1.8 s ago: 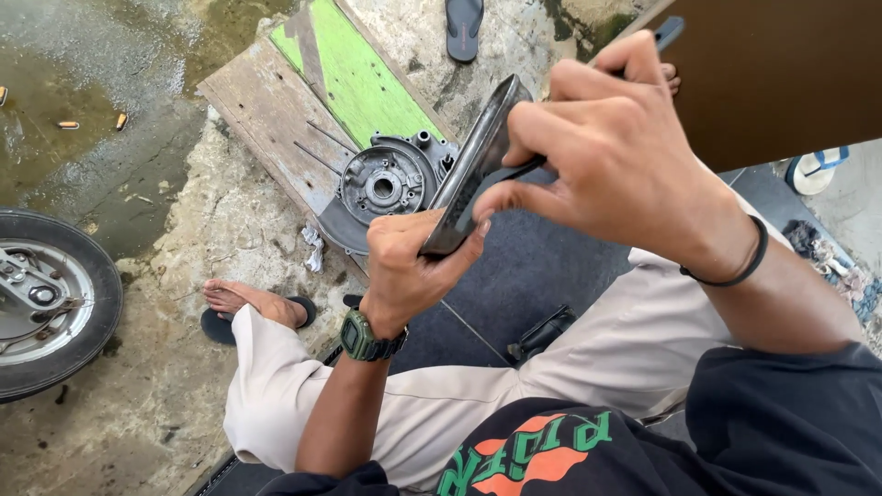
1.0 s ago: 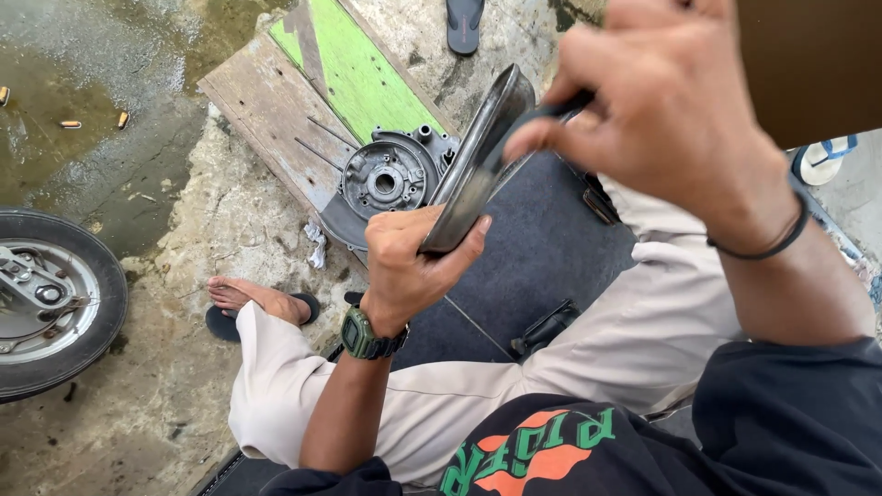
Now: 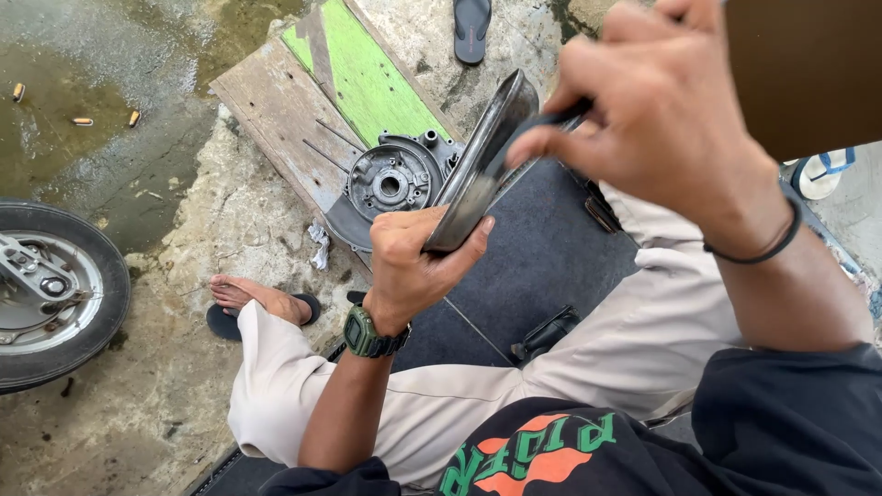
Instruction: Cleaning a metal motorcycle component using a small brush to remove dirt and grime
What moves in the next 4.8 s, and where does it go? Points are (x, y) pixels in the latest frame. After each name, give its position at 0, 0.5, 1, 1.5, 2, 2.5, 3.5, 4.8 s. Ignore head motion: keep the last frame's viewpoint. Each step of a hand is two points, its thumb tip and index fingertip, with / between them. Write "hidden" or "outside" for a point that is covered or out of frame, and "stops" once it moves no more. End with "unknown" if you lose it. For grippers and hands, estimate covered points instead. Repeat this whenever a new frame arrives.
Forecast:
oblong metal cover: (481, 160) (478, 164) (479, 157) (481, 159) (476, 156) (477, 157) (481, 161) (403, 138)
small black brush: (572, 110) (549, 167) (562, 124) (549, 151) (557, 124) (573, 103) (586, 88) (478, 187)
left hand: (485, 224)/(463, 248) (485, 230)/(471, 239) (487, 222)/(467, 241) (488, 227)/(474, 239) (483, 220)/(470, 233) (482, 223)/(478, 220) (486, 225)/(478, 232) (336, 171)/(373, 154)
right hand: (500, 152)/(566, 112) (471, 204)/(539, 162) (489, 164)/(558, 123) (476, 195)/(547, 147) (488, 164)/(554, 125) (498, 144)/(579, 105) (506, 130)/(578, 89) (460, 192)/(484, 181)

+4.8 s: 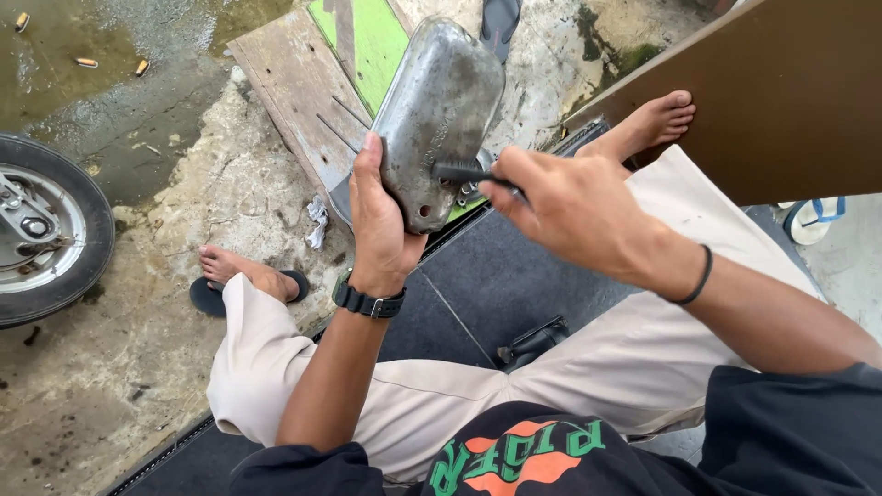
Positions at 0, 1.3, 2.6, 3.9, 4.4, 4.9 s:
oblong metal cover: (438, 121) (473, 127) (494, 120) (379, 161) (460, 188) (472, 141)
small black brush: (507, 180) (594, 75) (600, 89) (522, 163) (539, 115) (575, 62)
left hand: (367, 144)/(404, 134) (391, 147)/(435, 125) (455, 190)/(445, 99) (401, 147)/(379, 127) (469, 189)/(483, 184) (345, 145)/(446, 104)
right hand: (488, 184)/(515, 176) (549, 98)/(576, 52) (554, 42)/(563, 60) (492, 184)/(488, 164) (483, 159)/(487, 64) (518, 78)/(538, 66)

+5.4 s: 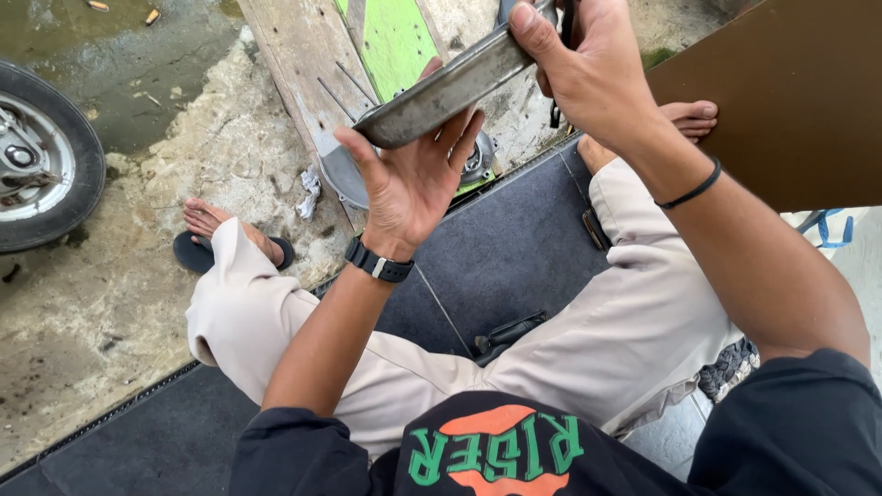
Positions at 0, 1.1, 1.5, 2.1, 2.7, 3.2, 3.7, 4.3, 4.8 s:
oblong metal cover: (452, 85) (445, 98) (449, 139) (456, 130) (468, 163) (486, 117) (487, 101) (499, 102) (470, 103)
small black brush: (566, 34) (566, 48) (525, 125) (514, 112) (529, 110) (563, 67) (558, 63) (581, 38) (545, 59)
left hand: (333, 142)/(431, 64) (353, 121)/(416, 84) (326, 105)/(421, 99) (422, 104)/(466, 108) (446, 118)/(471, 128) (447, 114)/(452, 77) (391, 97)/(446, 76) (498, 164)/(462, 79) (453, 126)/(431, 86)
right hand: (519, 18)/(520, 14) (522, 78)/outside (500, 158)/(506, 121) (481, 130)/(485, 117) (533, 138)/(477, 69) (560, 62)/(533, 38) (552, 58)/(533, 31) (551, 36)/(552, 18) (537, 86)/(535, 20)

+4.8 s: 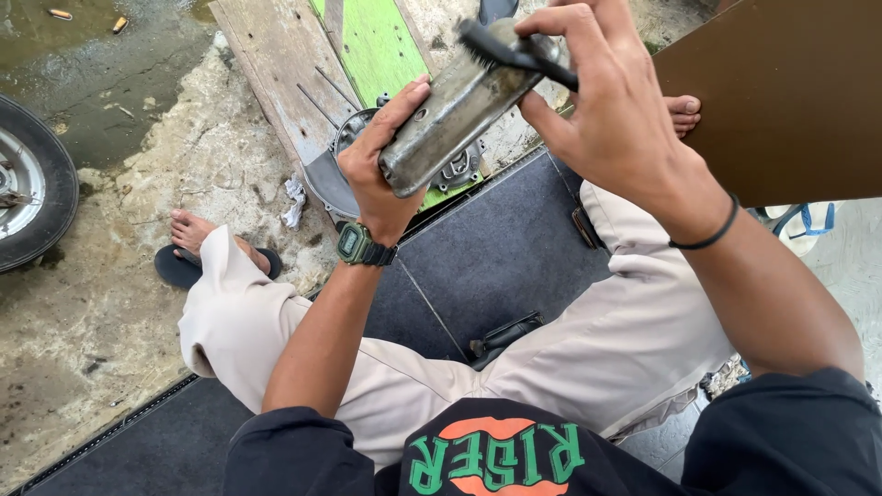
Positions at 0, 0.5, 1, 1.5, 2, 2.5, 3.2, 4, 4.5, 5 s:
oblong metal cover: (462, 107) (478, 110) (473, 86) (479, 78) (472, 69) (473, 70) (474, 83) (478, 127) (469, 123) (460, 111)
small black brush: (537, 63) (591, 59) (590, 52) (590, 43) (565, 45) (572, 49) (563, 53) (501, 150) (527, 65) (541, 53)
left hand: (445, 130)/(422, 90) (457, 135)/(430, 94) (407, 107)/(424, 61) (382, 97)/(439, 94) (389, 100)/(402, 81) (397, 96)/(407, 70) (408, 100)/(422, 76) (425, 100)/(484, 95) (414, 113)/(461, 110) (370, 108)/(453, 68)
right hand: (530, 90)/(528, 24) (543, 51)/(529, 14) (555, 42)/(549, 15) (561, 28)/(557, 9) (538, 40)/outside (532, 54)/outside (533, 47)/(535, 51) (528, 154)/(479, 134) (498, 96)/(513, 54) (496, 86)/(529, 62)

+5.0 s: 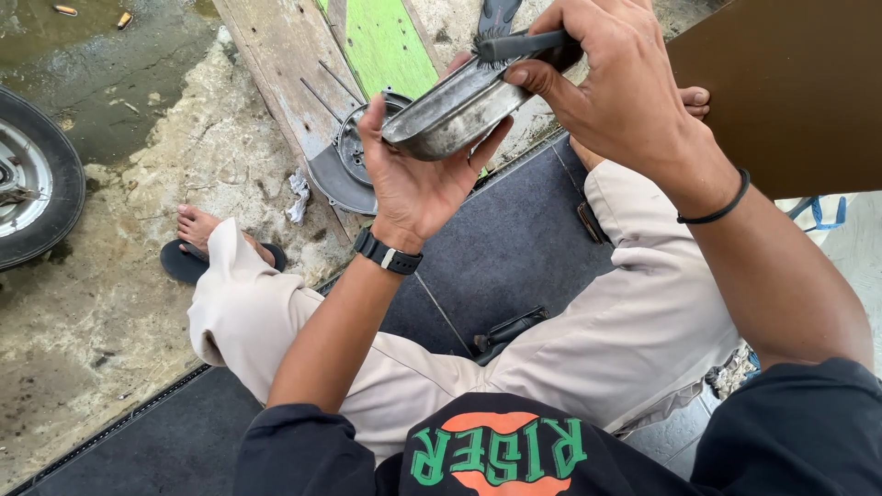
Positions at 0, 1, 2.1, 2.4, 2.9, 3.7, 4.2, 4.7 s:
oblong metal cover: (466, 103) (483, 78) (506, 93) (539, 66) (501, 86) (470, 98) stops
small black brush: (549, 44) hidden (665, 74) (646, 80) (601, 97) (562, 109) (548, 120) (506, 175)
left hand: (375, 100)/(459, 60) (376, 113)/(420, 65) (422, 132)/(462, 124) (445, 101)/(489, 94) (425, 136)/(453, 133) (404, 155)/(421, 151) stops

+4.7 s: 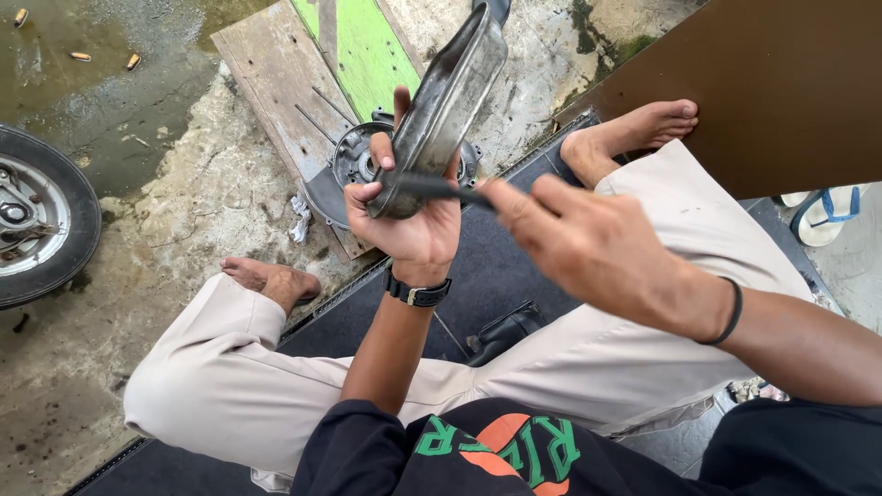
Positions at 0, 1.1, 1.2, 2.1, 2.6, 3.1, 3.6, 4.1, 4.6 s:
small black brush: (469, 196) (545, 101) (497, 165) (474, 197) (474, 209) (503, 146) (540, 113) (534, 122) (506, 164)
right hand: (523, 202)/(494, 162) (570, 138)/(551, 92) (544, 182)/(518, 139) (525, 204)/(498, 165) (529, 215)/(493, 175) (550, 169)/(519, 133) (565, 141)/(545, 103) (563, 148)/(545, 110) (549, 155)/(524, 132)

